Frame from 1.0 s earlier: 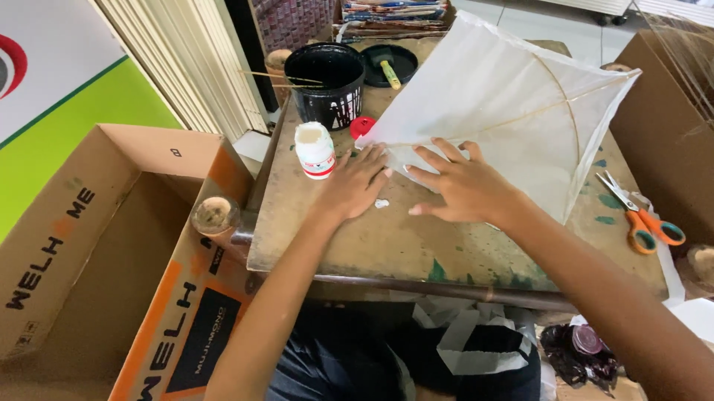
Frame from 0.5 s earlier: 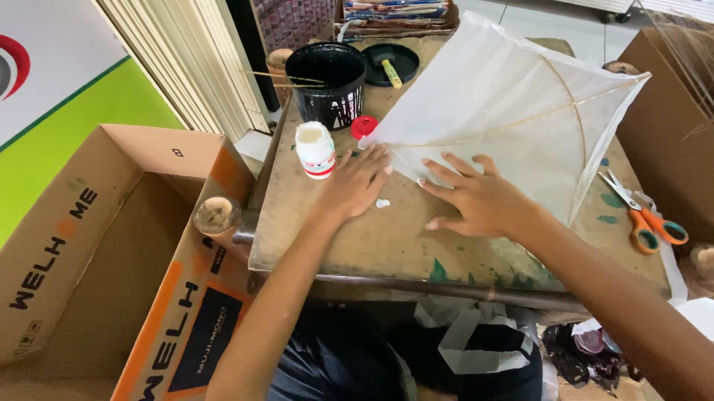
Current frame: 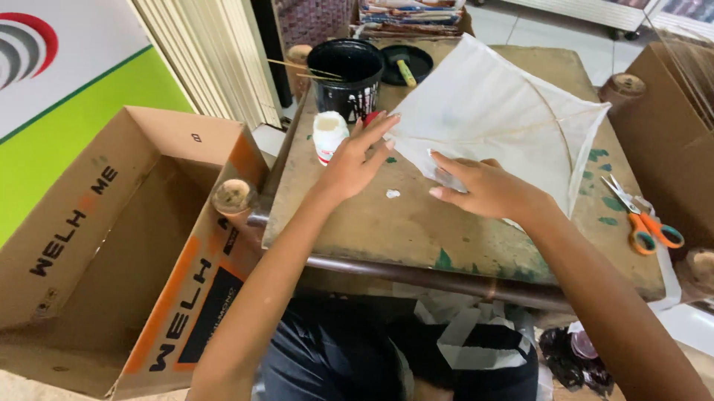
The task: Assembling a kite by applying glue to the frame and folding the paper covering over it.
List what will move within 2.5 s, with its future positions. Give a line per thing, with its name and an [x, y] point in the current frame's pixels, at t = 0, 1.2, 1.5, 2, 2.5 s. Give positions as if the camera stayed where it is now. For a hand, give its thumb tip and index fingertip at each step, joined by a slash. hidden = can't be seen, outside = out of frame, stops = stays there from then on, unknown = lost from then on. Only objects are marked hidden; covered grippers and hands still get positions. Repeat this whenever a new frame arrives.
white glue bottle: [329, 137] [336, 138] [354, 141] stops
left hand: [392, 145]/[401, 117] [332, 144]/[328, 118] [350, 152]/[352, 119] stops
right hand: [440, 190]/[429, 147] [354, 154]/[341, 131] [381, 163]/[367, 148] [387, 162]/[372, 151] [388, 156]/[376, 146]

